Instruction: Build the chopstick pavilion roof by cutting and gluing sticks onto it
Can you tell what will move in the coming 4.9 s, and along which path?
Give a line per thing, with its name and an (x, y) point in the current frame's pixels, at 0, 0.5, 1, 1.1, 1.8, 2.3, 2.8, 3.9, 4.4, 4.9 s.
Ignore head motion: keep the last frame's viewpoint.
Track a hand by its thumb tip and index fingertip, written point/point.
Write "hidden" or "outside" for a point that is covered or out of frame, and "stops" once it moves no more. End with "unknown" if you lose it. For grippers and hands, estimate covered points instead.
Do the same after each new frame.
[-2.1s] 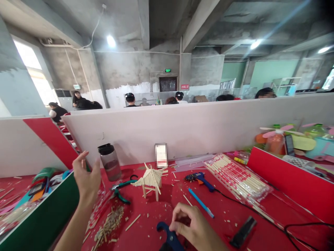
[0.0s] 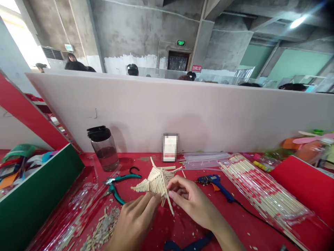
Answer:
left hand: (153, 204)/(161, 207) (150, 203)/(159, 204) (151, 201)/(158, 202) (152, 200)/(157, 202) (151, 202)/(156, 207) (161, 196)/(160, 211) (165, 199)/(162, 209) (161, 197)/(162, 205) stops

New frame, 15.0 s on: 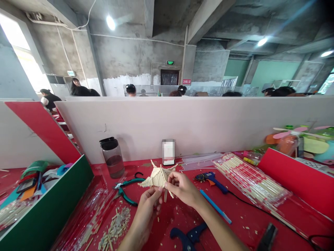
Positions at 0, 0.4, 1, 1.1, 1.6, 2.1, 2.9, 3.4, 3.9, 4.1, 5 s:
chopstick pavilion model: (159, 178) (158, 179) (158, 178) (158, 179) (156, 178) (154, 177) (155, 176) (155, 176) (154, 176) (155, 176) (150, 178)
left hand: (165, 187)/(161, 194) (164, 189)/(163, 192) (164, 188)/(161, 194) (161, 188)/(159, 194) (155, 185)/(155, 189) (153, 184)/(153, 187) (153, 183)/(152, 188) (154, 183)/(151, 188) (154, 182)/(151, 189) (153, 182)/(150, 188) (161, 194)/(160, 194)
right hand: (164, 185)/(169, 185) (165, 184)/(170, 185) (165, 183)/(170, 185) (166, 180)/(170, 184) (163, 180)/(162, 184) (155, 180)/(152, 184) (155, 180)/(150, 183) (156, 180)/(151, 185) (156, 180)/(151, 184) (156, 180)/(151, 185) (152, 178)/(152, 180)

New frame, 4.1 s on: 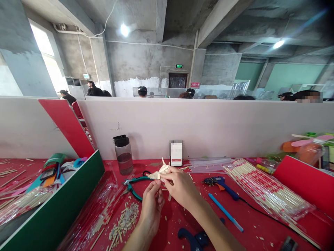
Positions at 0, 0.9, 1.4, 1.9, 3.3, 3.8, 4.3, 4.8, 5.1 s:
chopstick pavilion model: (164, 174) (159, 176) (170, 177) stops
dark blue cutter: (196, 239) (196, 239) (196, 239) (196, 239) (196, 239) (196, 239) (196, 239) (197, 243) (201, 230)
cut chopstick length: hidden hidden (149, 229) (149, 229) (160, 210) (162, 194) (169, 201) (172, 202) (172, 199)
left hand: (163, 180)/(159, 185) (171, 192)/(169, 192) (119, 212)/(123, 205) unknown
right hand: (165, 178)/(160, 182) (161, 176)/(161, 178) (158, 222)/(155, 227) (161, 231)/(156, 228) (167, 207)/(165, 207) (175, 194)/(173, 195) (204, 225)/(192, 199) outside/(198, 227) (209, 244)/(198, 223)

